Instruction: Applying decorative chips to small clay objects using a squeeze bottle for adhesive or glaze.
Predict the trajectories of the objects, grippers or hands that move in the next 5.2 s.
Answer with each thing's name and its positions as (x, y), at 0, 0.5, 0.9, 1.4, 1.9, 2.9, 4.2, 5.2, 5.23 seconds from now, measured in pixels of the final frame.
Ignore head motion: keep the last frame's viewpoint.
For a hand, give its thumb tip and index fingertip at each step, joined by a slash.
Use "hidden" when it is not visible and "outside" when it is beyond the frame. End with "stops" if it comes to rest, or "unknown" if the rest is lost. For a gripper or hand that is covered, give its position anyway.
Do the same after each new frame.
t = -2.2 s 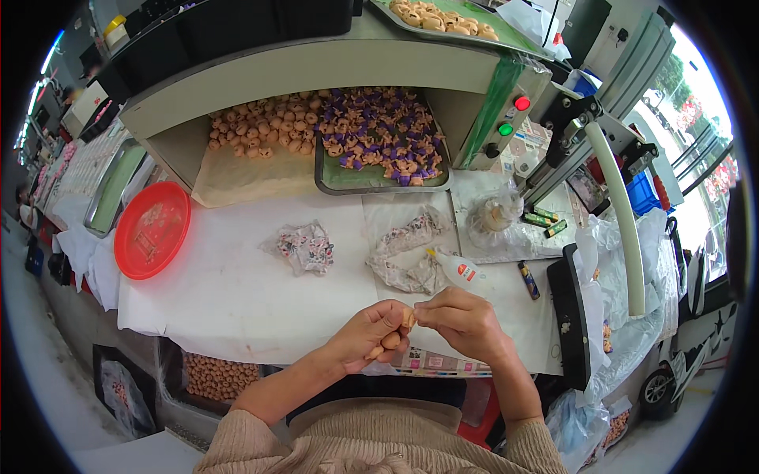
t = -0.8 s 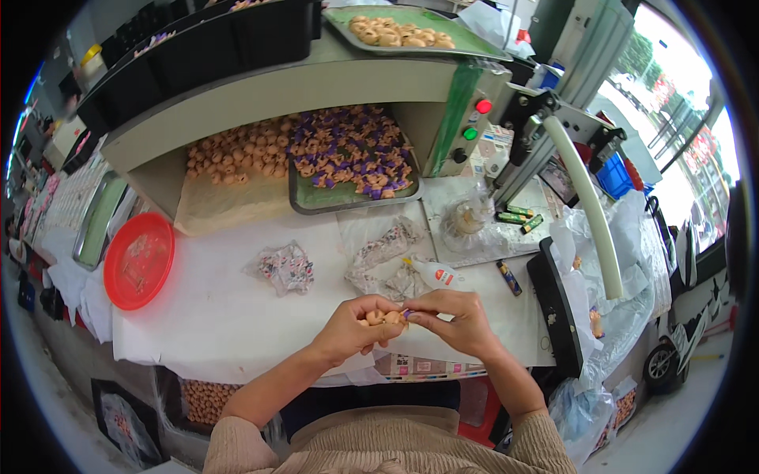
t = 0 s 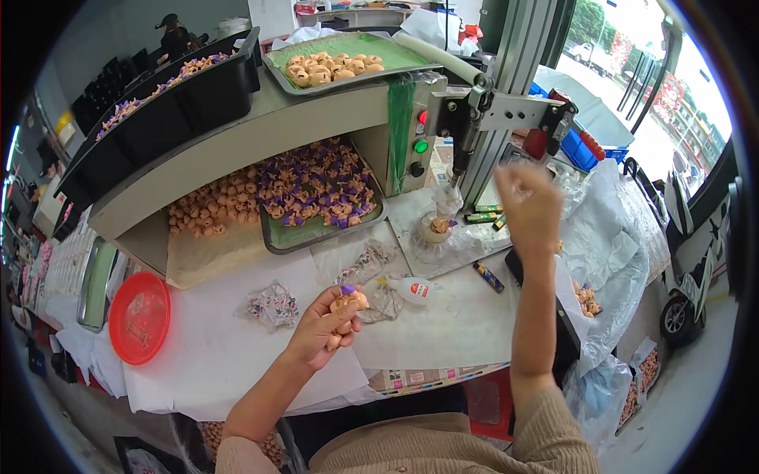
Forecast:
white squeeze bottle with yellow tip: (414, 290) (414, 290) (414, 290) (414, 290) (414, 290) (422, 295) (438, 334) (438, 320) (434, 315)
long white press lever: (439, 56) (439, 56) (439, 56) (439, 56) (586, 130) (531, 179) stops
peach doll head: (356, 301) (433, 254) (470, 229) (484, 235) hidden hidden hidden hidden hidden
purple and peach doll body: (347, 290) (431, 240) (469, 219) (482, 226) hidden hidden hidden hidden hidden
assembled purple and peach doll: (441, 225) (561, 233) (604, 300) hidden hidden hidden hidden hidden hidden
left hand: (351, 306)/(356, 292) (419, 254)/(416, 248) (463, 231)/(452, 226) (469, 238)/(460, 224) (449, 237)/(442, 225) (347, 321)/(348, 301) (357, 329)/(356, 308) (349, 324)/(352, 306) (345, 323)/(349, 305)
right hand: (498, 172)/(502, 164) (563, 242)/(563, 232) (605, 306)/(605, 301) (551, 231)/(554, 215) (631, 107)/(608, 94) (395, 300)/(405, 280) (392, 333)/(410, 316) (394, 324)/(411, 306) (393, 318)/(410, 301)

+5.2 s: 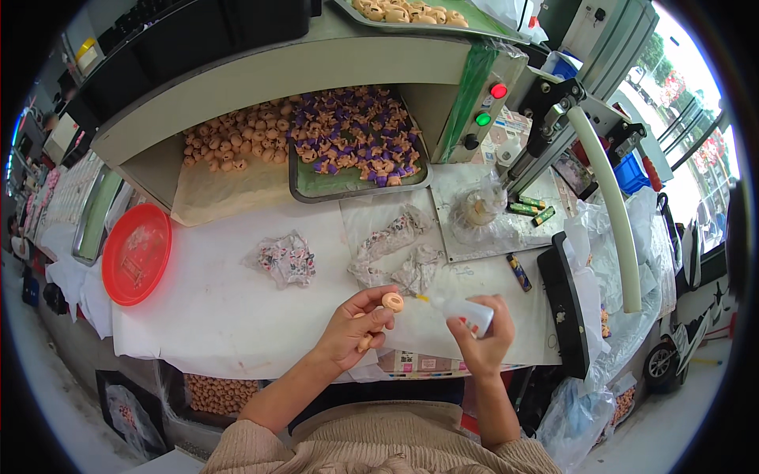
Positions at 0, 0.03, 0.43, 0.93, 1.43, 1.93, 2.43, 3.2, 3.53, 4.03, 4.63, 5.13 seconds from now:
white squeeze bottle with yellow tip: (467, 315) (464, 309) (440, 268) stops
long white press lever: (614, 204) (614, 204) (614, 204) (614, 204) (614, 204) (614, 204) (614, 204) (667, 95) (540, 35) (540, 35) (540, 35) (640, 81)
peach doll head: hidden hidden hidden hidden hidden hidden hidden hidden (504, 214) (567, 235) hidden hidden
peach doll head: (393, 302) (390, 301) (339, 291) (324, 310) (314, 295) (362, 308) (369, 311) (387, 299) (401, 283) (468, 224) (504, 220) (508, 225)
peach doll head: hidden hidden (336, 312) (319, 330) (329, 323) (340, 315) (345, 317) hidden hidden hidden hidden hidden
peach doll head: hidden hidden (322, 320) (304, 339) (313, 333) (322, 327) (332, 321) hidden hidden hidden hidden hidden
peach doll head: (364, 344) (362, 343) (320, 335) (302, 354) (295, 339) hidden hidden (354, 335) (365, 327) hidden hidden hidden
purple and peach doll body: hidden hidden hidden hidden (342, 183) (373, 299) (377, 299) (389, 281) (391, 266) (462, 210) (505, 207) hidden
left hand: (389, 315)/(394, 292) (385, 313)/(391, 291) (326, 294)/(347, 281) (312, 317)/(331, 294) (305, 305)/(317, 282) (357, 318)/(360, 298) (369, 319)/(368, 304) (381, 303)/(390, 288) (398, 288)/(409, 273) (477, 228)/(470, 225) (506, 223)/(503, 210) (505, 226)/(502, 213)
right hand: (443, 325)/(467, 309) (443, 317)/(465, 301) (422, 264)/(433, 249) (362, 155)/(364, 148) (343, 194)/(341, 179) (376, 301)/(377, 292) (384, 298)/(383, 297) (647, 113)/(645, 87) (623, 113)/(620, 101) (564, 241)/(570, 230) (629, 253)/(632, 239) (661, 53)/(656, 38)

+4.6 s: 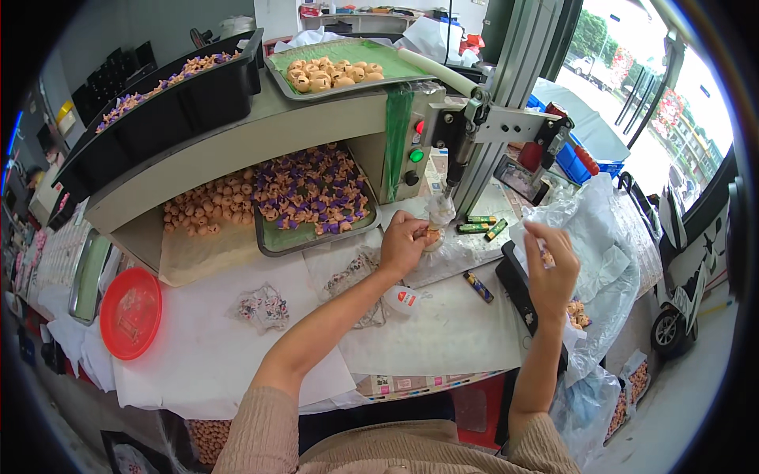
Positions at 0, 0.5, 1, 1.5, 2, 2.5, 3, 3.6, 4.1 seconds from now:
white squeeze bottle with yellow tip: (402, 300) (402, 300) (402, 300) (404, 300) (429, 330) (420, 337) (425, 341) (424, 337) (402, 299)
long white press lever: (438, 70) (525, 77) (531, 208) (533, 197) stops
peach doll head: hidden hidden hidden (334, 304) (344, 326) (348, 326) (351, 325) (349, 323) (308, 322)
peach doll head: hidden hidden hidden hidden hidden hidden (326, 338) (326, 336) (294, 343)
peach doll head: hidden hidden hidden (316, 338) (327, 358) (330, 358) (331, 356) (330, 354) (294, 357)
left hand: (434, 241)/(430, 230) (433, 243)/(427, 232) (396, 252)/(391, 244) (323, 298)/(338, 289) (335, 325)/(346, 311) (338, 327)/(347, 315) (346, 332)/(348, 315) (346, 332)/(347, 314) (294, 322)/(308, 311)
right hand: (537, 235)/(538, 223) (498, 49)/(508, 32) (506, 214)/(506, 190) (389, 309)/(398, 287) (387, 337)/(404, 319) (381, 340)/(397, 324) (390, 343)/(408, 327) (392, 336)/(408, 321) (380, 292)/(387, 282)

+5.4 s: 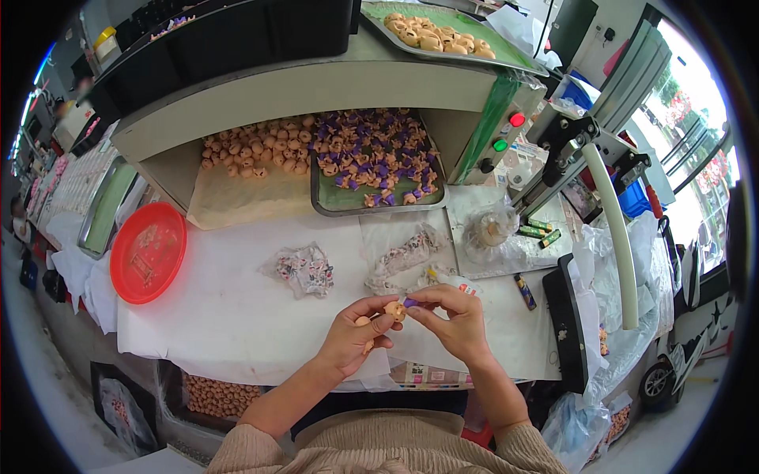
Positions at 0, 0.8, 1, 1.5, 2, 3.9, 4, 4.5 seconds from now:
white squeeze bottle with yellow tip: (458, 284) (458, 284) (458, 284) (458, 284) (458, 284) (458, 284) (456, 292) (466, 316)
peach doll head: hidden hidden hidden (515, 231) (574, 257) hidden hidden hidden
peach doll head: (395, 310) (415, 314) (406, 304) (403, 308) (446, 268) hidden hidden hidden
peach doll head: (363, 322) (384, 322) hidden hidden hidden (455, 275) (431, 289) (406, 313)
peach doll head: (366, 346) (388, 345) (377, 339) (376, 343) hidden (435, 302) (415, 317) (386, 345)
purple and peach doll body: hidden hidden hidden (523, 225) (582, 259) hidden hidden hidden
purple and peach doll body: (409, 303) (420, 299) (407, 287) (399, 291) (444, 251) hidden hidden hidden
left hand: (388, 319)/(393, 298) (407, 317)/(413, 308) (400, 307)/(406, 300) (399, 310)/(408, 299) (446, 269)/(451, 258) (458, 271)/(468, 264) (430, 283)/(442, 275) (399, 314)/(411, 300)
right hand: (413, 313)/(411, 298) (437, 299)/(438, 295) (565, 227)/(566, 207) (618, 168)/(619, 152) (565, 263)/(568, 254) (501, 301)/(514, 279) (477, 305)/(490, 284) (461, 328)/(476, 304)

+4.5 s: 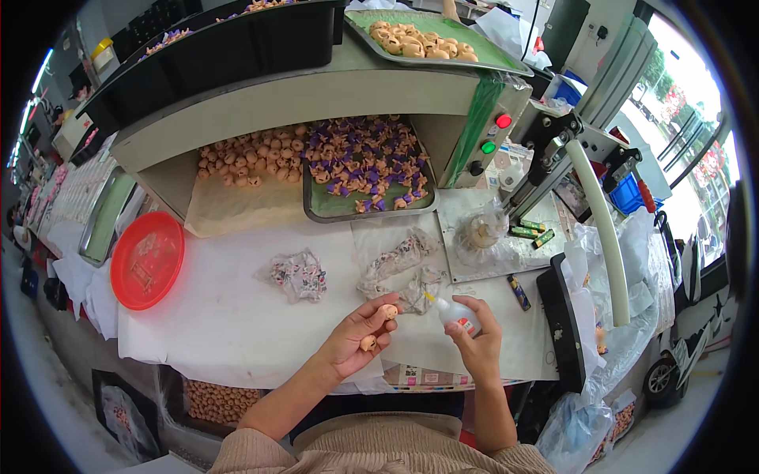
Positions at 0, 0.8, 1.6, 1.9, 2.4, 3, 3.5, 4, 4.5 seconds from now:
white squeeze bottle with yellow tip: (458, 316) (450, 336) (452, 339) (453, 329) (454, 314) hidden hidden (449, 291) (449, 291)
peach doll head: (388, 312) (395, 316) (396, 315) (397, 316) (386, 311) (347, 320) (323, 312) (376, 318) (390, 327)
peach doll head: (369, 344) (374, 348) (372, 346) (374, 346) (363, 344) (328, 355) (308, 352) hidden hidden
purple and peach doll body: hidden hidden hidden hidden hidden hidden (342, 203) (394, 314) (405, 324)
left hand: (381, 313)/(393, 299) (385, 316)/(401, 304) (387, 321)/(398, 303) (389, 321)/(399, 303) (372, 306)/(392, 303) (327, 315)/(352, 309) (316, 319)/(330, 299) (370, 326)/(378, 309) (386, 333)/(391, 322)
right hand: (444, 326)/(459, 302) (430, 339)/(450, 323) (436, 338)/(455, 323) unknown

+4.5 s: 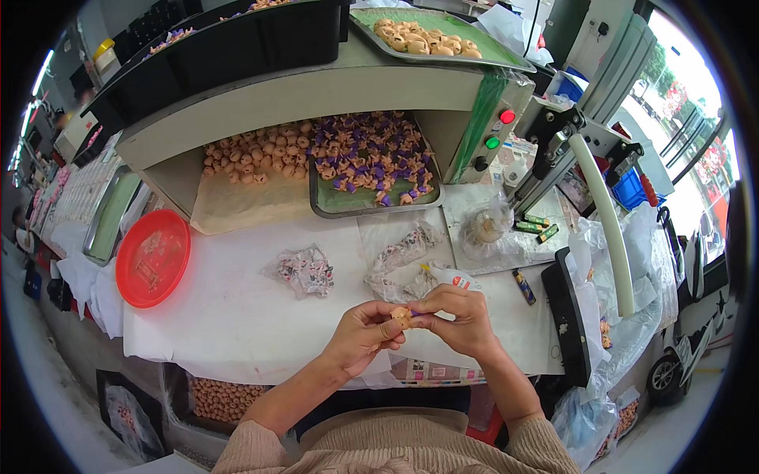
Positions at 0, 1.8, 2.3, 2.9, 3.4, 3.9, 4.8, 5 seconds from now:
white squeeze bottle with yellow tip: (455, 280) (455, 280) (455, 280) (455, 280) (452, 288) (467, 322) (463, 330) (460, 329)
peach doll head: (401, 316) (505, 228) (513, 231) hidden hidden hidden hidden hidden
peach doll head: hidden hidden hidden hidden (416, 279) (398, 303) stops
purple and peach doll body: (416, 313) (503, 217) (514, 221) hidden hidden hidden hidden hidden
left hand: (398, 323)/(402, 312) (507, 232)/(500, 222) (509, 233)/(511, 218) (493, 235)/(488, 220) (408, 269)/(425, 267) (391, 300)/(401, 288) (396, 308)/(405, 292) (397, 308)/(404, 291)
right hand: (415, 322)/(414, 307) (614, 312)/(620, 308) (612, 197)/(628, 174) (660, 257)/(646, 243) (463, 294)/(473, 273) (449, 326)/(466, 303) (442, 327)/(464, 308) (442, 325)/(461, 310)

